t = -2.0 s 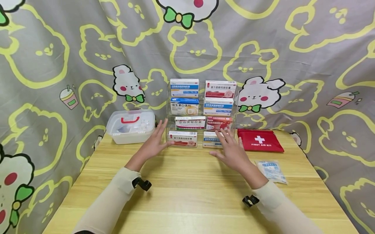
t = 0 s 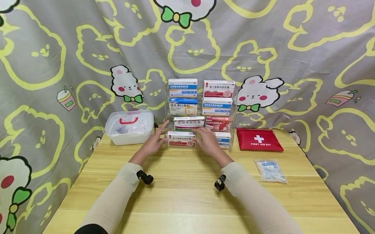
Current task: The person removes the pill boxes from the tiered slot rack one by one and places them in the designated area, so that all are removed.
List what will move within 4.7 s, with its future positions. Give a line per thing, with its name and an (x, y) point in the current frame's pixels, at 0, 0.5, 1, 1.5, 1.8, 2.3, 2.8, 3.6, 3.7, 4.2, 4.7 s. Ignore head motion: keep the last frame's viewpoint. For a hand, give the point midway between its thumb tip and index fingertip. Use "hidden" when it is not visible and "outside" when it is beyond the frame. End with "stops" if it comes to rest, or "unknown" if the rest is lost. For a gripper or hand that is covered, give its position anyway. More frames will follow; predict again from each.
red and white pill box: (182, 139) (182, 139) (182, 140) (183, 139) (184, 138) (185, 137) (186, 136) (186, 132) (186, 133) (185, 140) (186, 150)
right hand: (192, 134) (191, 136) (191, 136) (192, 134) (193, 133) (195, 132) (196, 131) (197, 128) (197, 128) (197, 134) (198, 144)

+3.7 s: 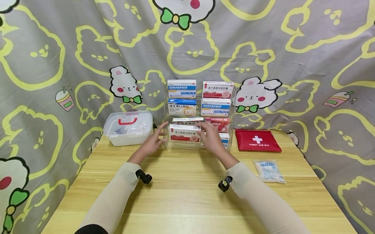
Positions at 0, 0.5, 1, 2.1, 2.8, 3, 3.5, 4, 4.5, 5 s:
red and white pill box: (185, 133) (184, 141) (185, 151) (186, 160) (187, 160) (186, 160) (185, 161) (185, 161) (185, 161) (184, 157)
right hand: (196, 128) (196, 135) (197, 144) (197, 154) (195, 156) (195, 157) (195, 158) (194, 159) (192, 167) (191, 162)

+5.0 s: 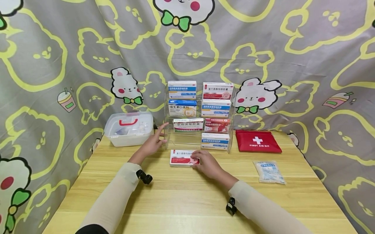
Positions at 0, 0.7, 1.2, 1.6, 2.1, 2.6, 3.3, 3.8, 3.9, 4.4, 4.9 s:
right hand: (191, 163) (191, 161) (192, 157) (197, 150) (206, 138) (210, 136) stops

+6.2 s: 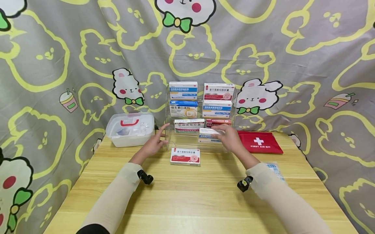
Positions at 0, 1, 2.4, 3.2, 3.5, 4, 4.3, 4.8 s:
blue and white pill box: (213, 136) (214, 148) (218, 160) stops
right hand: (212, 132) (213, 144) (217, 156) (217, 159) (217, 159) (220, 164) (222, 170) (222, 169)

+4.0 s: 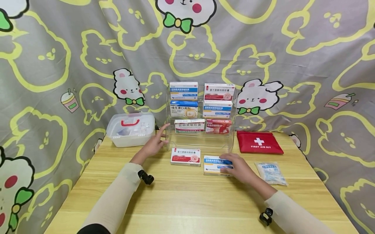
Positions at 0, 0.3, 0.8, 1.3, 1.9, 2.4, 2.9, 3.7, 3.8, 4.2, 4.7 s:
right hand: (220, 164) (223, 170) (222, 169) (220, 165) (219, 164) (218, 162) (213, 154) (201, 129) (201, 126) (201, 121) (200, 122)

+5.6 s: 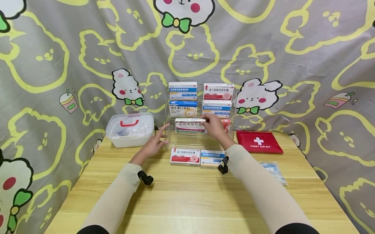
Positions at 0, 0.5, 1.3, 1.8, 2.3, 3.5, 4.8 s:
white, green and pink pill box: (190, 125) (191, 124) (190, 123) (189, 128) (189, 142) (184, 166) (182, 174)
right hand: (200, 121) (200, 120) (201, 117) (201, 124) (201, 137) (194, 162) (193, 169)

